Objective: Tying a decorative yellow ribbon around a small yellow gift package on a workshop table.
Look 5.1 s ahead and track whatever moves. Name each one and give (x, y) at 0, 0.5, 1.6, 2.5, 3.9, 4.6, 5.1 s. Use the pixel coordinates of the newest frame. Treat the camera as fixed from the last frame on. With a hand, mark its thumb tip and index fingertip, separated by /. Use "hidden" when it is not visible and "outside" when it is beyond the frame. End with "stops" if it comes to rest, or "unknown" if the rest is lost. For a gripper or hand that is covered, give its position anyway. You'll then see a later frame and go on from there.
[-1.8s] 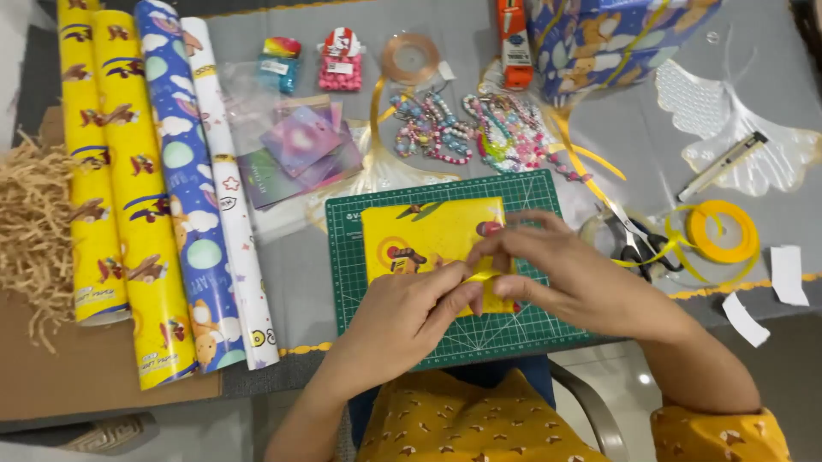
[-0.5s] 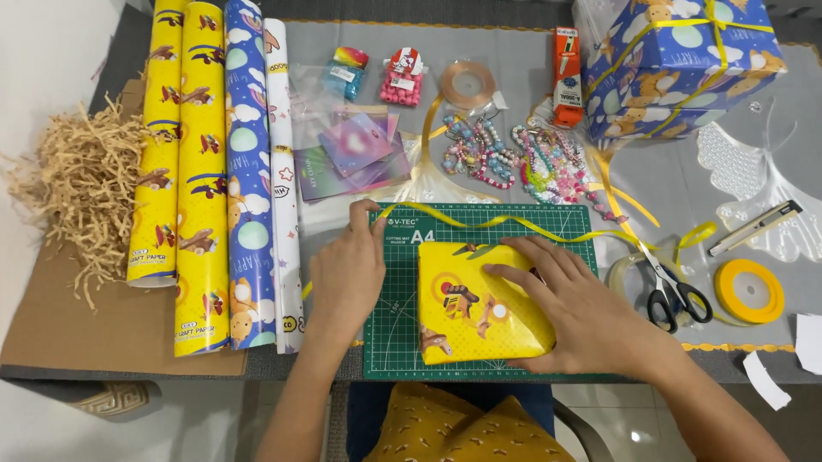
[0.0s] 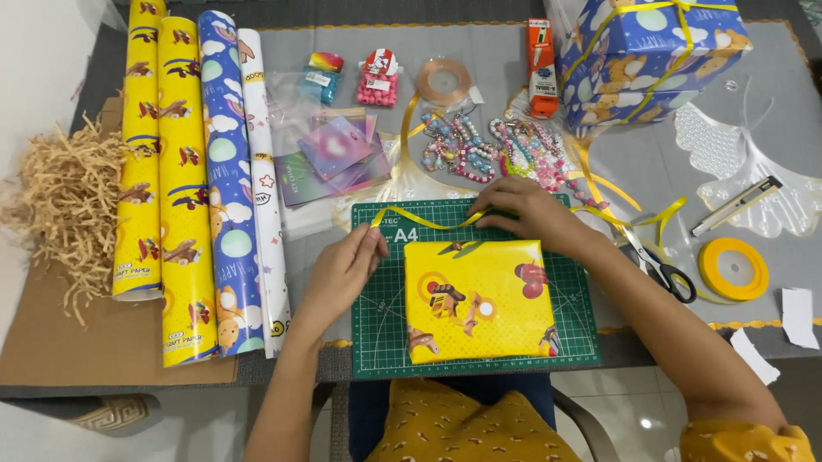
small yellow gift package: (479, 300) (479, 300) (517, 287) (467, 280) (469, 286) stops
length of yellow ribbon: (460, 225) (468, 208) (414, 275) (572, 216) (483, 278) (616, 214) (677, 215)
black-handled scissors: (650, 261) (650, 261) (650, 261) (650, 261) (650, 261) (650, 261) (711, 237)
left hand: (373, 232)/(384, 257) (381, 232)/(389, 238) (391, 274)/(389, 294) (384, 272)/(391, 296) (462, 296)/(463, 291) (464, 280)/(461, 282) (471, 286)/(462, 287)
right hand: (476, 224)/(472, 213) (522, 186)/(514, 205) (567, 355)/(533, 244) (483, 343)/(460, 256) (569, 279)/(549, 271) (646, 196)/(665, 180) outside

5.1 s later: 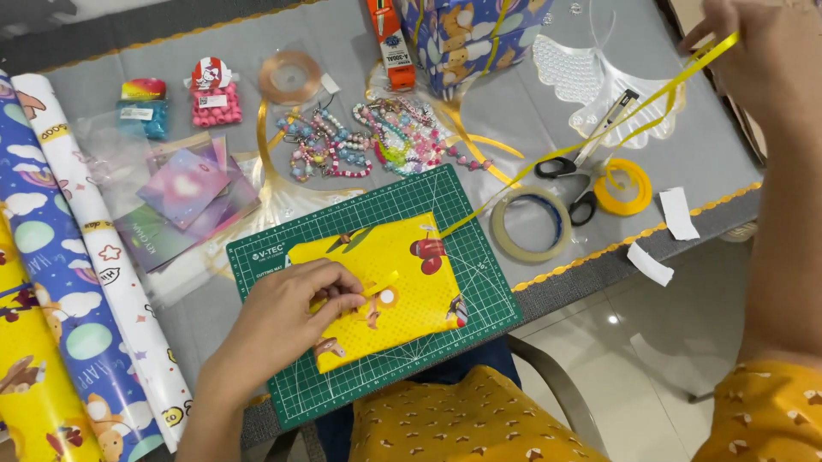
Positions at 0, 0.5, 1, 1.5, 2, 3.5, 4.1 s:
small yellow gift package: (376, 291) (376, 291) (380, 285) (356, 308) (356, 308) (366, 321) (373, 316)
length of yellow ribbon: (539, 163) (543, 152) (466, 180) (468, 181) (471, 193) (439, 288) (505, 304)
black-handled scissors: (584, 169) (563, 173) stops
left hand: (360, 301)/(354, 303) (362, 301)/(358, 302) (343, 302)/(345, 299) (374, 302)/(377, 295) (370, 301)/(374, 295) (363, 303)/(360, 303) (349, 313)/(344, 315)

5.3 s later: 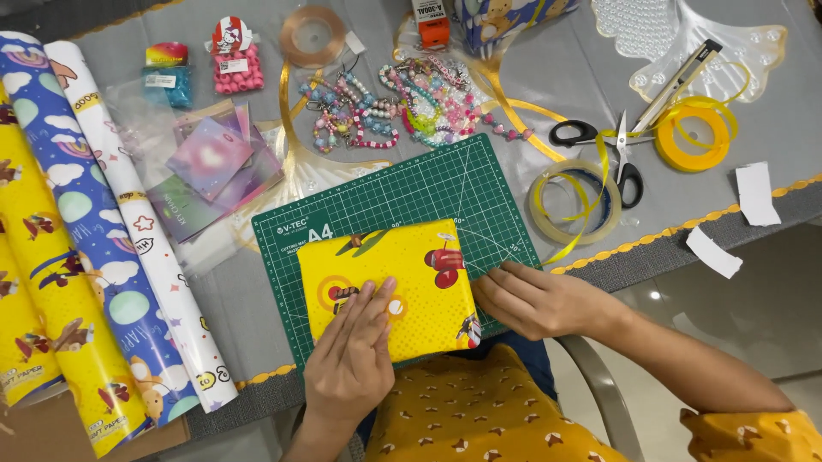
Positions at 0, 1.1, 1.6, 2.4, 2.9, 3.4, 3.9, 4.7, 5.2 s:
small yellow gift package: (389, 294) (356, 313) (358, 308) (358, 308) (358, 308) (358, 308) (366, 310) (364, 313) (381, 309)
length of yellow ribbon: (563, 253) (460, 290) (488, 276) (415, 284) (397, 285) (423, 275) (345, 316) (418, 284) (417, 277)
left hand: (393, 325)/(386, 322) (264, 351)/(271, 344) (380, 311)/(381, 314) (382, 292)/(385, 282) (379, 297)/(381, 285) (376, 296)/(379, 287) (319, 331)/(324, 326) (357, 317)/(366, 310) (403, 280)/(410, 276)
right hand: (485, 296)/(478, 287) (496, 270)/(471, 251) (522, 268)/(537, 282) (417, 292)/(403, 283) (407, 282)/(402, 289) (404, 296)/(402, 286) (388, 381)/(365, 271) (461, 289)/(493, 258) (421, 302)/(422, 292)

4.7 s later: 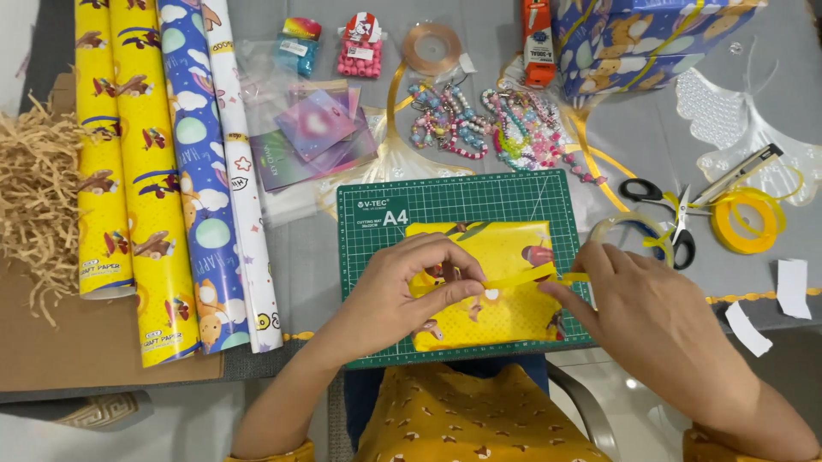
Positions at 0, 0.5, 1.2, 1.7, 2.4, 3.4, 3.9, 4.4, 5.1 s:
length of yellow ribbon: (520, 277) (515, 272) (490, 270) (503, 266) (524, 249) (520, 267) (517, 259) (501, 258) (511, 259)
left hand: (479, 286)/(482, 284) (504, 271)/(508, 270) (481, 273)/(494, 276) (488, 275)/(489, 280) (505, 274)/(502, 267) (471, 261)/(483, 262) stops
right hand: (545, 294)/(581, 274) (515, 294)/(512, 288) (496, 289)/(491, 281) (485, 281)/(509, 260) (528, 264)/(522, 258) (481, 293)/(494, 290) (554, 282)/(546, 274) (527, 257)/(525, 250) (512, 281)/(517, 273)

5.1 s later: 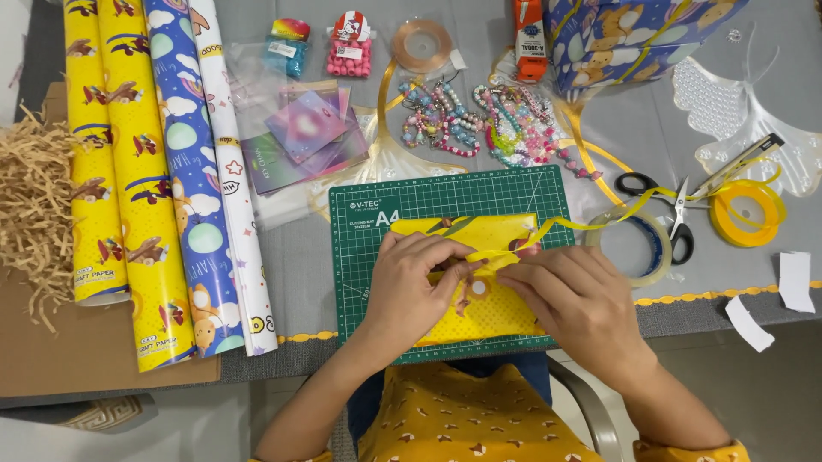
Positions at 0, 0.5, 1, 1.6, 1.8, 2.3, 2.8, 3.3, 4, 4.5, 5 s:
length of yellow ribbon: (502, 259) (503, 262) (503, 252) (495, 276) (510, 271) (512, 262) (487, 242) (481, 263) (474, 250) stops
left hand: (469, 264)/(470, 259) (465, 262)/(476, 259) (471, 262)/(476, 256) (488, 273)/(488, 251) (485, 266)/(486, 249) (475, 262)/(479, 252) (476, 269)/(477, 263) (471, 265)/(473, 257) (464, 261)/(469, 261) stops
right hand: (503, 282)/(508, 273) (485, 291)/(484, 283) (495, 278)/(507, 265) (494, 255)/(493, 243) (499, 271)/(490, 253) (498, 267)/(487, 251) (492, 259)/(494, 245) (483, 280)/(487, 266) (486, 274)/(481, 268) (500, 249)/(488, 246) (494, 280)/(484, 265)

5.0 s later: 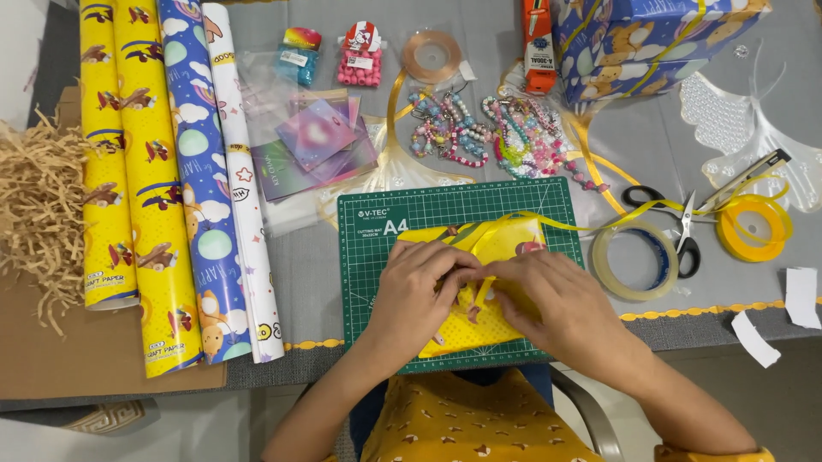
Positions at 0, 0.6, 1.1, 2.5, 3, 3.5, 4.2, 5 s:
left hand: (473, 270)/(478, 269) (470, 262)/(474, 265) (465, 249)/(473, 251) (477, 323)/(473, 321) (474, 302)/(488, 290) (481, 321)/(489, 309) (477, 307)/(492, 299) (479, 319)/(493, 302)
right hand: (501, 290)/(492, 276) (508, 309)/(496, 302) (501, 317)/(496, 314) (495, 297)/(510, 284) (493, 284)/(506, 263) (494, 289)/(504, 264) (493, 285)/(512, 268) (495, 251)/(479, 249)

